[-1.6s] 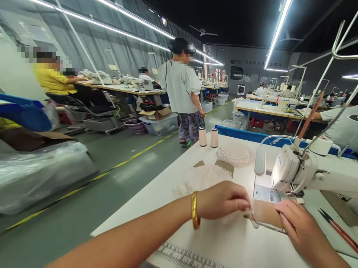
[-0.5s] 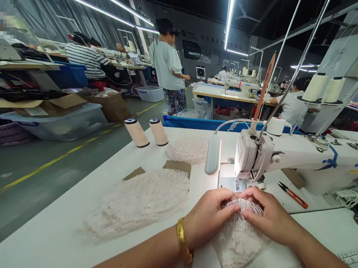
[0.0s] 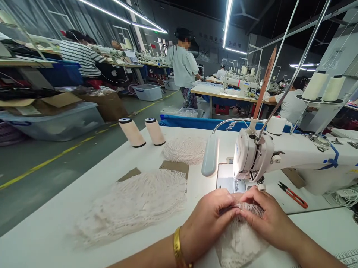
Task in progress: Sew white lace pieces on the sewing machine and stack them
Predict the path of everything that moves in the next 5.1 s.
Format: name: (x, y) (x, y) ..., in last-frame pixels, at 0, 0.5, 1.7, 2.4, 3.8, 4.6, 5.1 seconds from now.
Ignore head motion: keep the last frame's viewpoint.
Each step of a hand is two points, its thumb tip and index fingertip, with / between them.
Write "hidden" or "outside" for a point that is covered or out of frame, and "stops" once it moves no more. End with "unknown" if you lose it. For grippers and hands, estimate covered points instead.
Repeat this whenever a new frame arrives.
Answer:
white lace piece: (239, 237) (239, 238) (241, 232) (241, 224) (239, 192) (238, 202) (237, 195)
left hand: (240, 208)/(235, 220) (242, 211)/(248, 209) (236, 205)/(231, 217) (234, 208)/(233, 210) (230, 196)/(232, 198) (242, 213)/(233, 223) (234, 207)/(236, 218)
right hand: (240, 210)/(241, 208) (242, 207)/(244, 213) (243, 195)/(242, 199) (245, 197)/(237, 197) (248, 191)/(244, 195) (244, 209)/(244, 218) (244, 208)/(247, 218)

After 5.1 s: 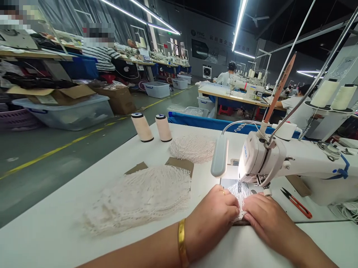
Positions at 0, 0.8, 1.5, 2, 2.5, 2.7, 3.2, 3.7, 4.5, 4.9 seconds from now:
white lace piece: (240, 198) (242, 194) (239, 189) (237, 187) (237, 182) (237, 181) (237, 191) (242, 217) (241, 204) (240, 197)
left hand: (237, 209)/(238, 222) (244, 193)/(230, 209) (234, 204)/(233, 214) (233, 205)/(237, 210) (235, 192)/(236, 199) (235, 191)/(236, 199) (240, 207)/(222, 211) (236, 213)/(233, 219) (236, 213)/(235, 219) (236, 214)/(230, 227)
right hand: (247, 212)/(249, 222) (252, 196)/(244, 198) (255, 211)/(242, 214) (256, 209)/(242, 209) (257, 203)/(242, 193) (257, 203)/(241, 190) (253, 208)/(237, 199) (255, 211)/(246, 217) (255, 211)/(242, 212) (255, 213)/(241, 216)

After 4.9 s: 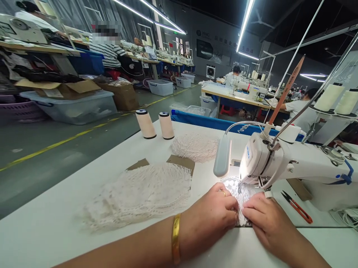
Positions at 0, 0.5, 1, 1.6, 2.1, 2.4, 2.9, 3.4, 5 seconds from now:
white lace piece: (241, 198) (240, 190) (238, 181) (228, 202) (222, 224) (224, 228) (239, 243) stops
left hand: (236, 215)/(229, 228) (231, 209)/(232, 218) (235, 192)/(235, 200) (225, 195)/(215, 205) (217, 192)/(215, 194) (216, 194)/(216, 202) (237, 219)/(244, 208) (235, 205)/(240, 214) unknown
right hand: (255, 215)/(241, 218) (254, 211)/(241, 212) (257, 205)/(241, 193) (246, 214)/(230, 203) (230, 251)/(223, 249) outside (250, 210)/(248, 217) (248, 209)/(249, 220) (246, 215)/(242, 204)

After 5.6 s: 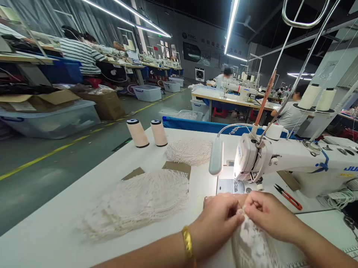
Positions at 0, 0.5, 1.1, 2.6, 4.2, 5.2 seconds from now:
white lace piece: (250, 240) (245, 228) (243, 219) (240, 188) (241, 194) (240, 189)
left hand: (242, 216)/(238, 224) (234, 202)/(231, 215) (235, 206)/(233, 211) (234, 199)/(235, 199) (233, 204)/(237, 209) (228, 180)/(235, 180)
right hand: (248, 211)/(252, 219) (243, 198)/(244, 201) (244, 200)/(237, 206) (245, 192)/(244, 198) (242, 206)/(240, 208) (245, 199)/(238, 190)

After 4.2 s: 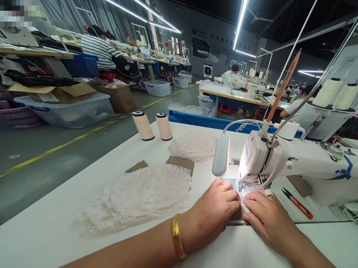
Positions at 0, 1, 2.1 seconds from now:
white lace piece: (245, 197) (245, 191) (237, 199)
left hand: (237, 208)/(241, 213) (232, 180)/(239, 181) (233, 205)/(235, 213)
right hand: (247, 210)/(244, 212) (249, 202)/(242, 192) (251, 206)/(242, 206)

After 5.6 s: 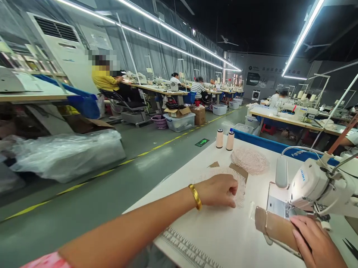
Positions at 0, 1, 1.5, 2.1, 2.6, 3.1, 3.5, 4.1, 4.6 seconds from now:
white lace piece: (235, 191) (287, 243) (287, 260) (291, 259) (291, 261) (291, 262) (289, 260) (284, 262) (286, 256)
left hand: (233, 202)/(231, 194) (272, 202)/(276, 210) (299, 259)/(306, 254) (293, 232)/(286, 240) (293, 233)/(286, 235) (296, 233)/(295, 235) (295, 230)/(293, 240) (279, 219)/(279, 223) (285, 224)/(282, 233)
right hand: (296, 231)/(289, 221) (306, 255)/(279, 222) (291, 239)/(290, 237) (293, 232)/(290, 230) (295, 232)/(297, 239) (296, 231)/(297, 240) (293, 230)/(290, 228) (292, 223)/(293, 232) (296, 231)/(288, 226)

